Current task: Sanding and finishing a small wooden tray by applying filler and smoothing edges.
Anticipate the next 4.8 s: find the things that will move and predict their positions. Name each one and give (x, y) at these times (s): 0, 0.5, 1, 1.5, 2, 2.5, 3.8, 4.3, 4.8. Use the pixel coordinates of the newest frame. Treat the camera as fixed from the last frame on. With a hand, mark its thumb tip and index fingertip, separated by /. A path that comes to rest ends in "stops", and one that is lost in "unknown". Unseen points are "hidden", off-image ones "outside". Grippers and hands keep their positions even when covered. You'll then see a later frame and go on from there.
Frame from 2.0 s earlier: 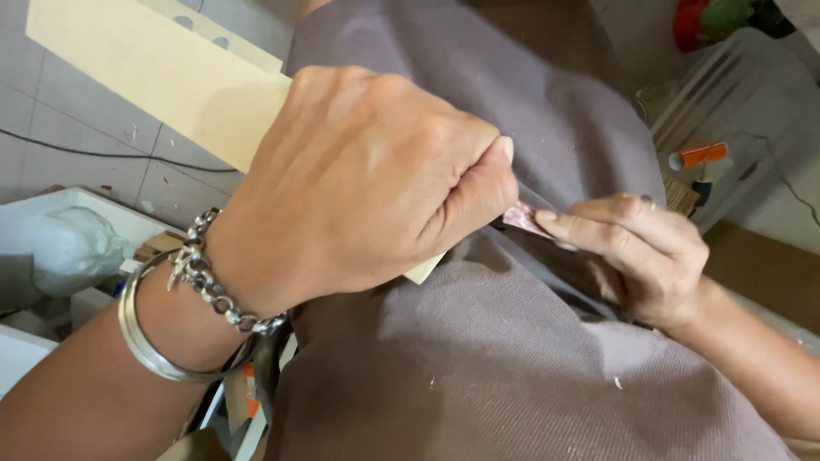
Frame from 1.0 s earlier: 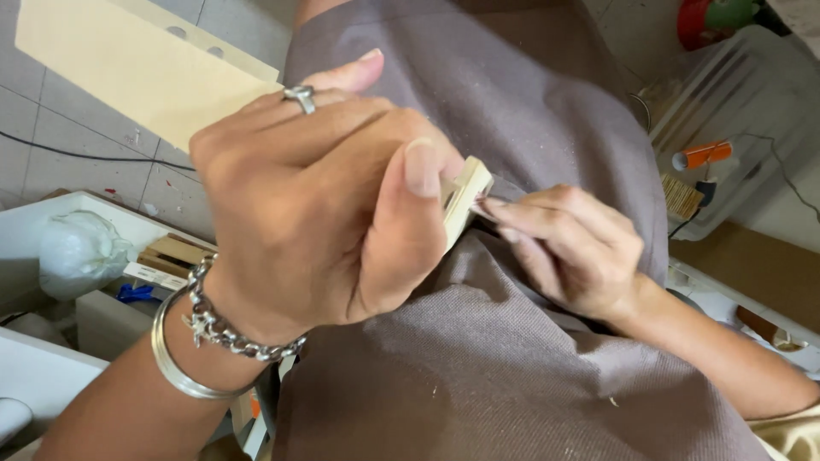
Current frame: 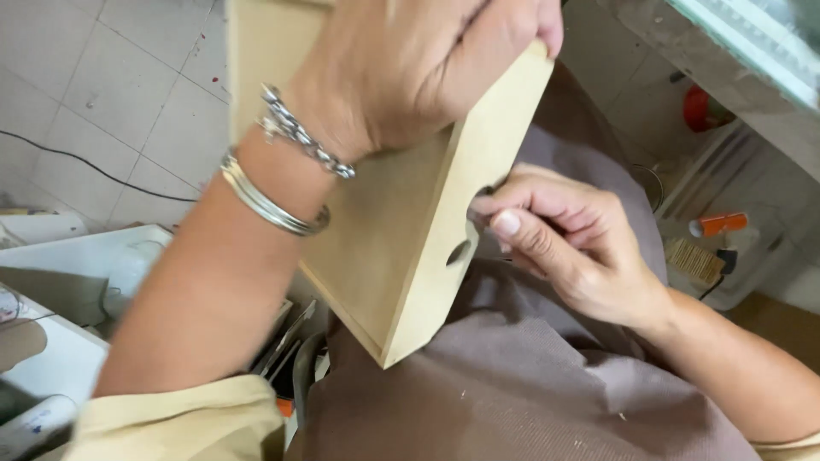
small wooden tray: (378, 205) (438, 239) (423, 216) (418, 208) (429, 215) (444, 226) stops
folded pink sandpaper piece: (479, 215) (513, 251) (518, 262) (518, 261) (518, 259) (578, 255) (516, 243) stops
left hand: (523, 0)/(539, 52) (564, 117)/(541, 154) (579, 133)/(534, 157) (579, 136)/(534, 158) (570, 135)/(525, 157) (561, 121)/(555, 159) (559, 123)/(541, 158) (560, 120)/(554, 153) (564, 124)/(533, 149)
right hand: (501, 222)/(472, 214) (538, 263)/(517, 246) (537, 284)/(515, 268) (550, 280)/(520, 263) (525, 270)/(517, 276) (609, 257)/(591, 261) (554, 262)/(521, 246) (537, 245)/(536, 218) (536, 241)/(509, 256)

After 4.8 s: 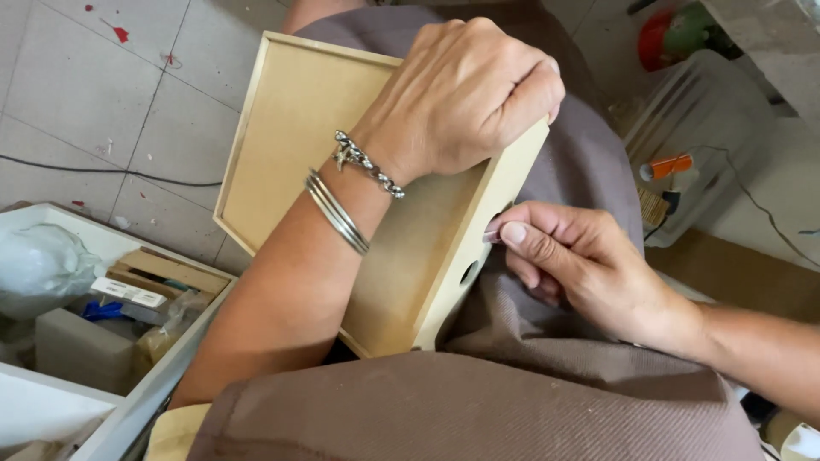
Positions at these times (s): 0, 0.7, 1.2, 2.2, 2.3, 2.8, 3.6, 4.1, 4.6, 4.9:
small wooden tray: (395, 211) (393, 213) (397, 211) (401, 212) (401, 210) (390, 195) (406, 208) (413, 206) stops
folded pink sandpaper piece: (492, 233) (491, 234) (488, 231) (484, 224) (487, 217) (505, 242) (496, 253) stops
left hand: (547, 81)/(506, 113) (543, 73)/(501, 113) (536, 79)/(521, 129) (538, 63)/(534, 114) (538, 45)/(538, 101) outside/(530, 12) outside/(547, 51) outside/(557, 53) (553, 18)/(537, 74) (554, 9)/(556, 70)
right hand: (511, 229)/(480, 246) (506, 233)/(487, 254) (545, 242)/(495, 228) (523, 248)/(489, 232) (532, 246)/(503, 217) (565, 262)/(530, 236) (512, 252)/(488, 271) (515, 252)/(513, 287) (543, 270)/(508, 259) (521, 253)/(523, 284)

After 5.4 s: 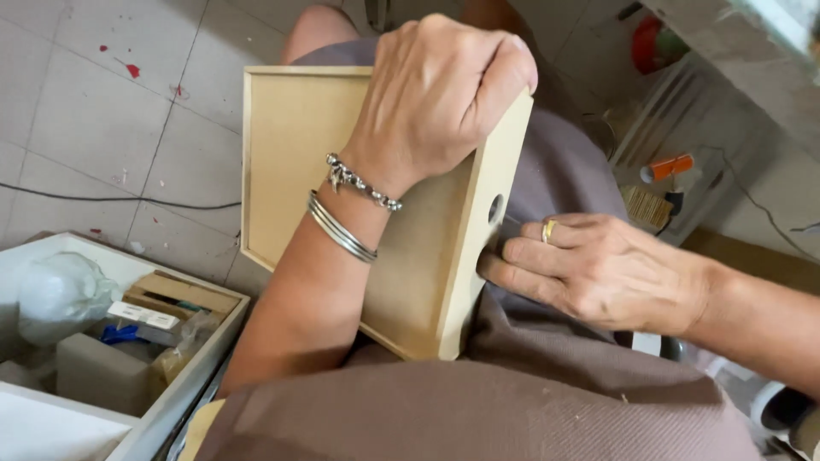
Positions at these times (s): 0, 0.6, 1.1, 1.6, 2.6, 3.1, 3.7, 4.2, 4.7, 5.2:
small wooden tray: (397, 224) (379, 196) (266, 213) (325, 181) (303, 164) (311, 154) (326, 147) (327, 133) stops
folded pink sandpaper piece: (485, 265) (486, 265) hidden hidden (453, 222) (457, 248) (462, 244) (527, 235) (519, 225) (472, 213)
left hand: (512, 52)/(499, 101) (343, 282)/(357, 288) (411, 259)/(376, 201) (366, 169)/(456, 127) (348, 166)/(425, 118) (375, 148)/(442, 114) (386, 126)/(462, 102) (379, 111)/(435, 92) (385, 112)/(449, 84) (383, 118)/(443, 88)
right hand: (526, 265)/(487, 262) (483, 282)/(472, 265) (490, 254)/(463, 263) (505, 276)/(478, 263) (537, 255)/(495, 224) (498, 275)/(477, 256) (500, 257)/(486, 271) (560, 257)/(544, 239) (545, 236)/(549, 240) (500, 226)/(517, 222)

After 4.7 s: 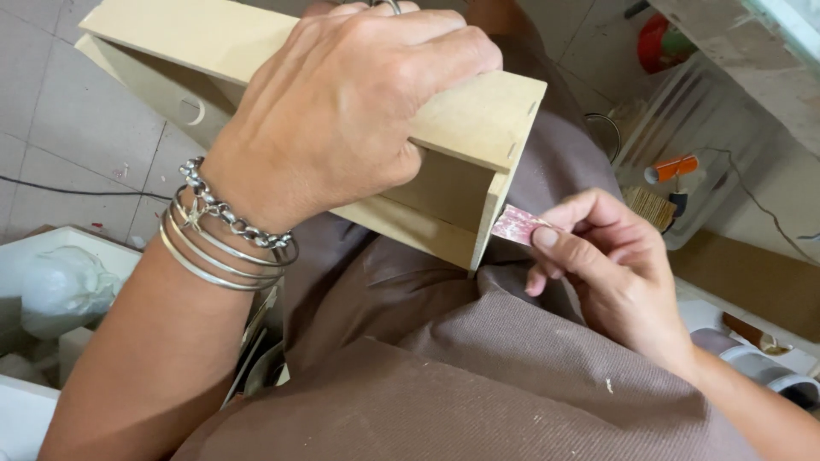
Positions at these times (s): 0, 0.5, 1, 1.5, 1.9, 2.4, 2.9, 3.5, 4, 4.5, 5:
folded pink sandpaper piece: (518, 225) (470, 213) (467, 221) (474, 196) (478, 198) (470, 185) (476, 203) (475, 191) (475, 202) (476, 203) (476, 184)
left hand: (382, 111)/(447, 82) (380, 116)/(441, 86) (379, 108)/(449, 80) (390, 108)/(441, 82) (391, 98)/(441, 79) (395, 99)/(446, 73) (395, 99)/(450, 81) (399, 98)/(457, 75) (404, 103)/(447, 81) (405, 101)/(450, 83) (407, 96)/(465, 74)
right hand: (543, 237)/(547, 241) (498, 226)/(516, 222) (505, 226)/(509, 222) (511, 214)/(520, 218) (505, 212)/(521, 223) (524, 190)/(525, 210) (515, 220)/(517, 223) (508, 207)/(520, 221) (505, 210)/(528, 227) (504, 213)/(529, 231) (505, 203)/(526, 218)

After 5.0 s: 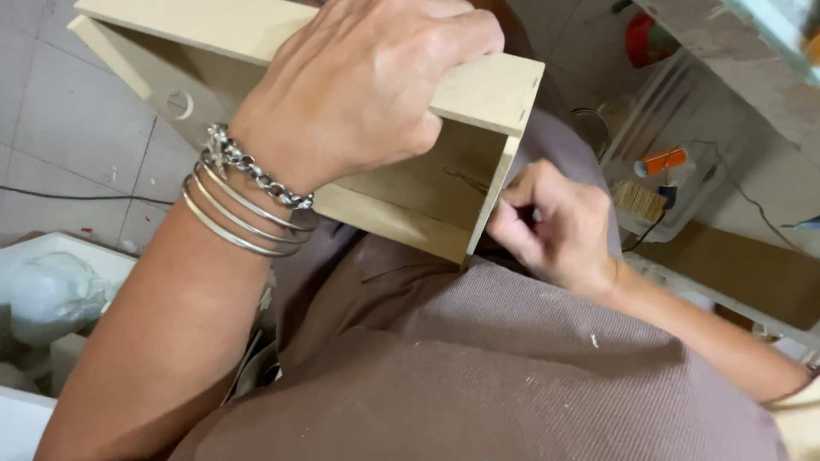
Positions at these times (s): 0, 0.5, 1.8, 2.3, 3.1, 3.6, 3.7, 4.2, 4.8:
folded pink sandpaper piece: (468, 181) (462, 183) (462, 208) (468, 195) (466, 185) (498, 212) (515, 211) (531, 220) (522, 213)
left hand: (396, 94)/(453, 70) (391, 94)/(441, 73) (389, 103)/(442, 84) (390, 86)/(459, 71) (390, 98)/(446, 76) (385, 88)/(453, 66) (388, 98)/(455, 68) (387, 94)/(457, 58) (385, 96)/(452, 59)
right hand: (497, 199)/(518, 214) (487, 209)/(510, 202) (492, 216)/(525, 233) (494, 205)/(511, 219) (500, 209)/(510, 220) (518, 223)/(532, 239) (541, 223)/(547, 228) (538, 227)/(531, 226) (530, 218)/(534, 214)

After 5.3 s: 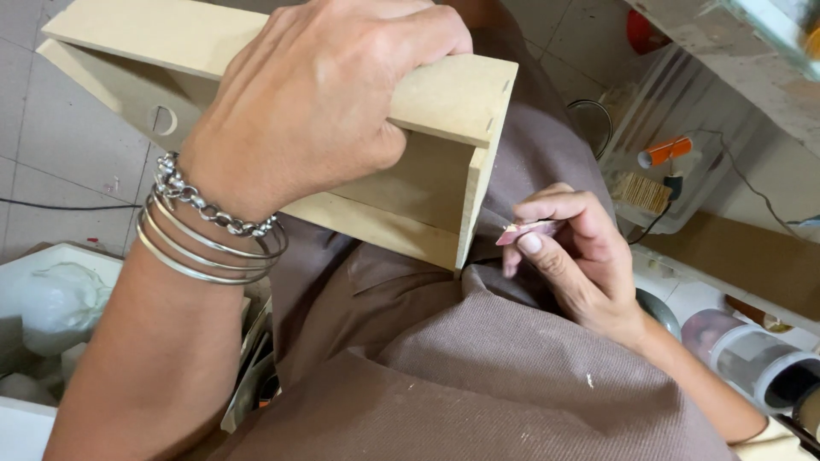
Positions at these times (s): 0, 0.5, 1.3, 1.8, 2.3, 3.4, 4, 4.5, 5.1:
folded pink sandpaper piece: (520, 232) (510, 220) (503, 220) (499, 210) (482, 217) hidden hidden hidden hidden
right hand: (532, 241)/(524, 214) (515, 227)/(510, 223) (488, 232)/(492, 219) (496, 216)/(491, 212) (481, 208)/(495, 215) (474, 207)/(497, 210) (472, 213)/(495, 216) (473, 217)/(492, 214) (483, 210)/(495, 212)

